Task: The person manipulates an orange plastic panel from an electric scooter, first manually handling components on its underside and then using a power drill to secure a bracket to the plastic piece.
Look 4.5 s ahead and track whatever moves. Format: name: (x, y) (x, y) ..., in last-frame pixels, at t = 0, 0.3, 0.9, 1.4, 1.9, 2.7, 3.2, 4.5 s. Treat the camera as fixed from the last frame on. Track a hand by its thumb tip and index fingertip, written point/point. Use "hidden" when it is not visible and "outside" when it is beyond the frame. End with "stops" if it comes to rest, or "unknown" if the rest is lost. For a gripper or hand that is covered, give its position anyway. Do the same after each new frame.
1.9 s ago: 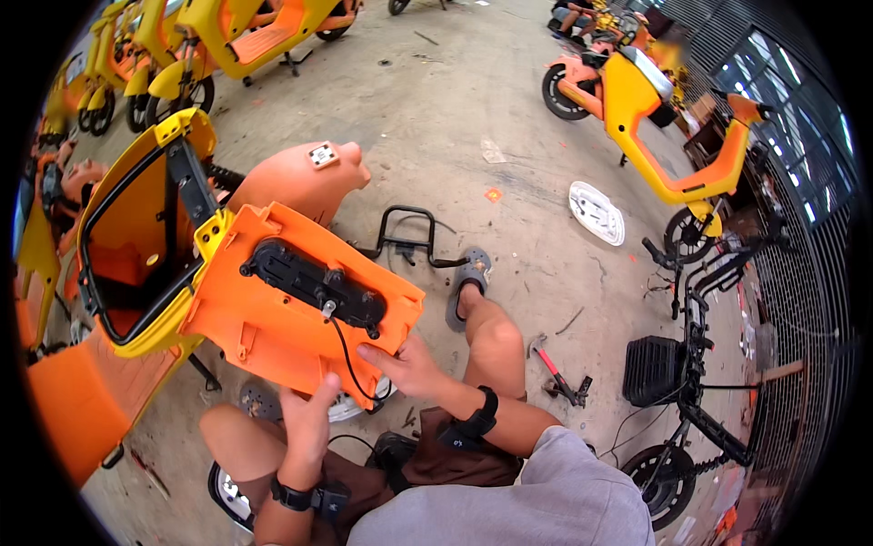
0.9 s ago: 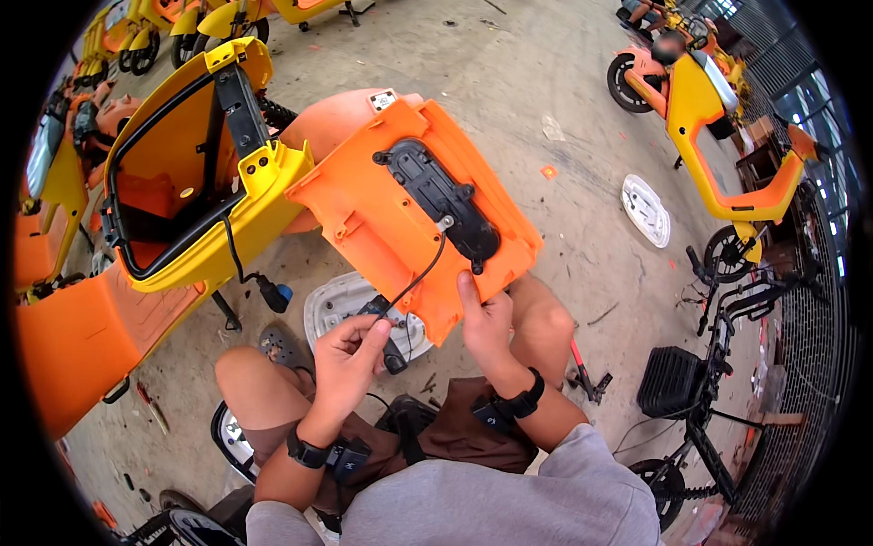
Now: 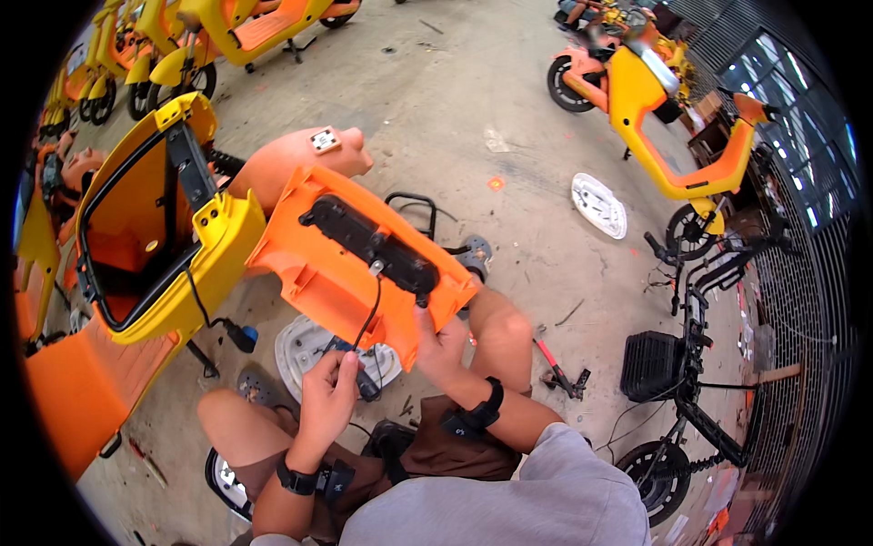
orange plastic scooter panel with black fitting and cable: (359, 262) (365, 261) (347, 279) (322, 288) (351, 283) (379, 261) (378, 280) (301, 330)
left hand: (352, 356)/(360, 375) (354, 349)/(373, 371) (357, 348)/(382, 367) (367, 344)/(385, 359) (405, 357)/(414, 355) (367, 360)/(373, 353) (323, 350)/(312, 326) (271, 357)/(263, 345)
right hand: (418, 309)/(414, 313) (420, 309)/(415, 311) (404, 326)/(404, 306) (395, 327)/(390, 301) (410, 310)/(403, 288) (430, 281)/(426, 276) (438, 283)/(432, 282) (360, 376)/(366, 384)

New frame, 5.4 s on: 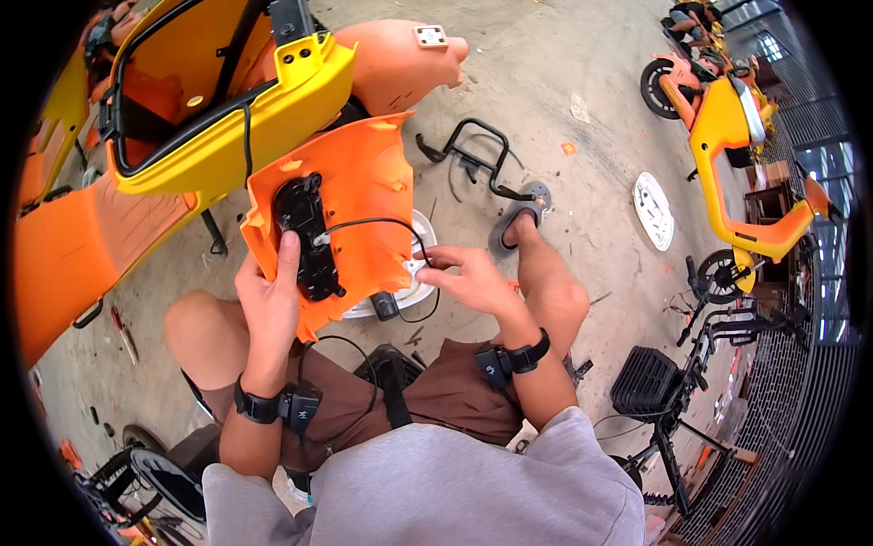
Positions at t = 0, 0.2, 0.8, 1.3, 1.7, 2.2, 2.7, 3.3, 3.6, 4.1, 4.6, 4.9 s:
orange plastic scooter panel with black fitting and cable: (334, 221) (328, 224) (333, 219) (329, 225) (321, 254) (285, 271) (296, 269) (345, 258) (368, 233) (373, 228) (362, 223) (354, 223)
blue and black cordless drill: (383, 303) (383, 303) (383, 303) (383, 303) (383, 303) (365, 259) (386, 231) (568, 191) (546, 165) (417, 189) (384, 230) (385, 224)
left hand: (290, 235)/(292, 238) (285, 235)/(289, 244) (284, 231)/(290, 244) (275, 234)/(279, 233) (281, 284)/(269, 247) (252, 306)/(238, 269) (267, 293)/(256, 264) (305, 249)/(305, 244) (335, 218)/(344, 214) (342, 240)/(351, 213) (342, 238)/(340, 203) (336, 238)/(334, 203)
right hand: (419, 276)/(420, 258) (421, 267)/(415, 257) (416, 271)/(418, 263) (429, 267)/(417, 259) (392, 281)/(398, 275) (373, 304)/(390, 287) (414, 260)/(426, 247) (539, 204)/(527, 185) (502, 229)/(491, 182) (456, 257)/(463, 235) (442, 272)/(442, 258) (439, 277)/(435, 258)

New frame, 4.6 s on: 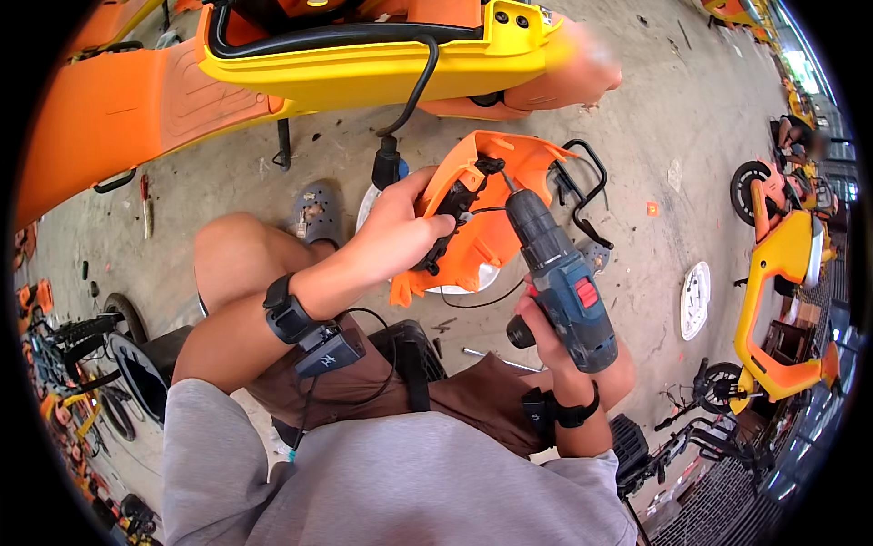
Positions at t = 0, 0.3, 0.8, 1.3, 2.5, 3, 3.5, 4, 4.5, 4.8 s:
orange plastic scooter panel with black fitting and cable: (475, 216) (467, 212) (462, 211) (461, 212) (451, 209) stops
blue and black cordless drill: (562, 284) (580, 283) (606, 278) (610, 280) (640, 290) (645, 294) stops
left hand: (449, 223)/(458, 183) (443, 221)/(452, 180) (435, 223)/(446, 181) (436, 223)/(447, 187) (420, 224)/(438, 176) (421, 224)/(437, 176) (418, 227)/(435, 185) (422, 229)/(438, 200) stops
right hand: (529, 298)/(534, 284) (522, 300)/(529, 282) (525, 298)/(536, 283) (520, 302)/(529, 288) (509, 304)/(511, 291) (511, 303)/(511, 287) (504, 303)/(506, 290) stops

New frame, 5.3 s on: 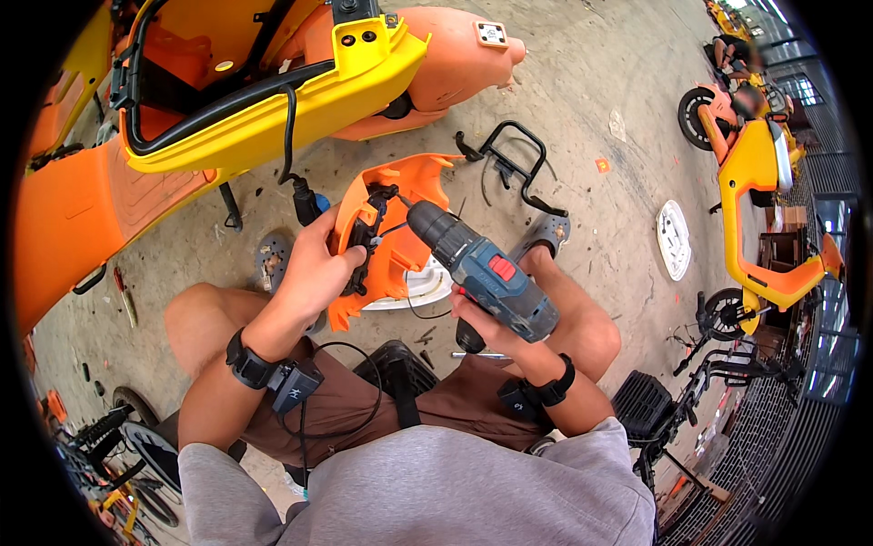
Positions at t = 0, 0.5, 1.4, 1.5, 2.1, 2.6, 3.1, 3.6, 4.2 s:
orange plastic scooter panel with black fitting and cable: (383, 229) (383, 229) (383, 230) (384, 230) (383, 230) (382, 228) (382, 227) (384, 224) (362, 183)
blue and black cordless drill: (484, 273) (484, 273) (484, 274) (484, 274) (483, 276) (483, 276) (488, 275) (498, 276) (498, 292)
left hand: (360, 253)/(365, 218) (360, 253)/(366, 218) (360, 252)/(366, 215) (360, 253)/(366, 216) (359, 253)/(362, 213) (357, 250)/(360, 213) (358, 249)/(362, 211) (362, 242)/(368, 210) (356, 204)/(340, 168)
right hand: (455, 305)/(452, 289) (455, 305)/(452, 289) (455, 303)/(454, 286) (457, 303)/(456, 286) (456, 304)/(456, 290) (455, 306)/(456, 284) (458, 303)/(457, 289) (461, 307)/(458, 287) (481, 325)/(482, 303)

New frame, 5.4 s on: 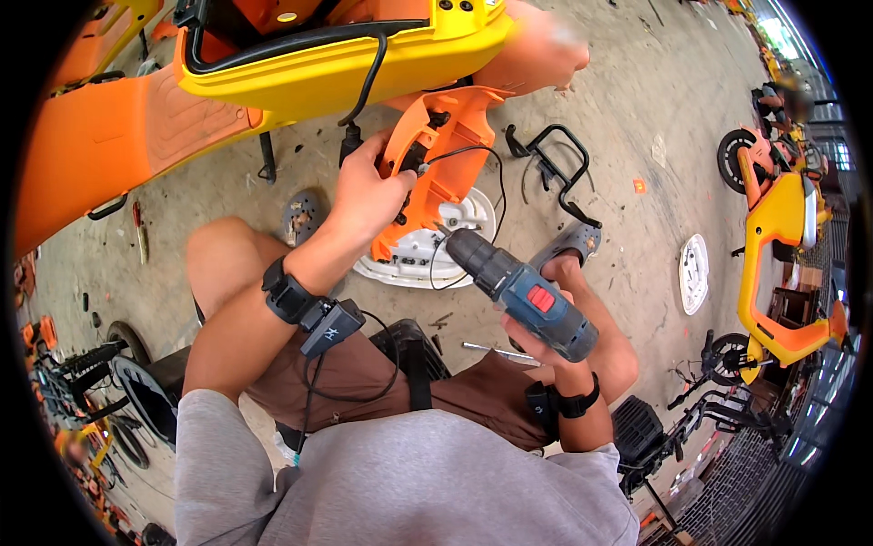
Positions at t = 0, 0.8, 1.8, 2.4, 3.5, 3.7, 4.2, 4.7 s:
orange plastic scooter panel with black fitting and cable: (434, 161) (450, 175) (438, 180) (432, 172) (443, 174) (440, 173) (440, 168) (437, 162)
blue and black cordless drill: (524, 295) (512, 285) (493, 297) (494, 291) (502, 297) (503, 297) (517, 299) (499, 295)
left hand: (411, 178)/(408, 141) (426, 182)/(427, 153) (415, 194)/(412, 157) (410, 194)/(411, 154) (418, 190)/(417, 151) (415, 191)/(414, 152) (414, 184)/(416, 143) (413, 179)/(413, 136)
right hand: (506, 320)/(506, 301) (495, 311)/(500, 298) (487, 313)/(490, 296) (480, 321)/(486, 304) (487, 323)/(499, 307) (492, 323)/(500, 304) (507, 324)/(515, 311) (497, 321)/(503, 306)

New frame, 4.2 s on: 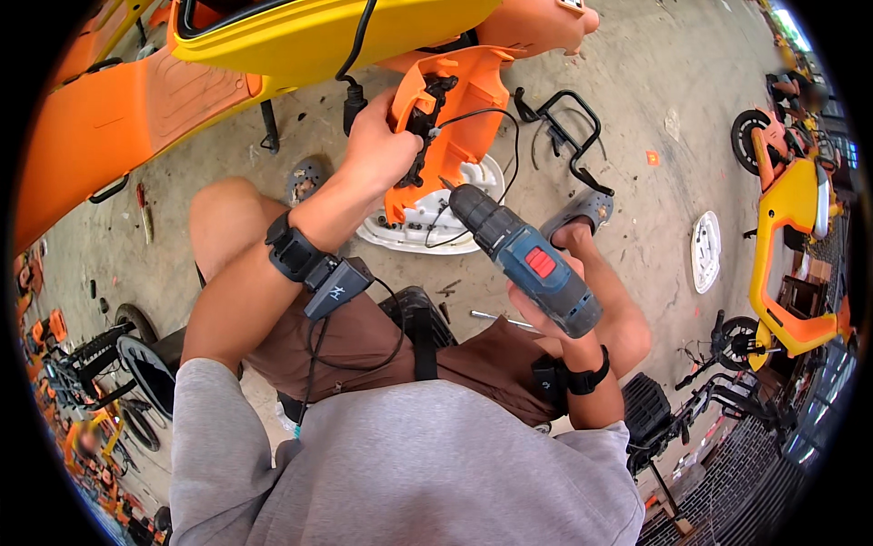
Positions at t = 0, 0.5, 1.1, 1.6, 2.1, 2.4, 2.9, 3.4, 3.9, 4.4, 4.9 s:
blue and black cordless drill: (527, 262) (508, 257) (498, 251) stops
right hand: (516, 288)/(524, 274) (505, 285)/(512, 269) (497, 281)/(507, 264) (486, 281)/(489, 268) (482, 282)/(480, 266) (483, 280)/(481, 266) (482, 280)/(481, 266) (484, 279)/(485, 267) stops

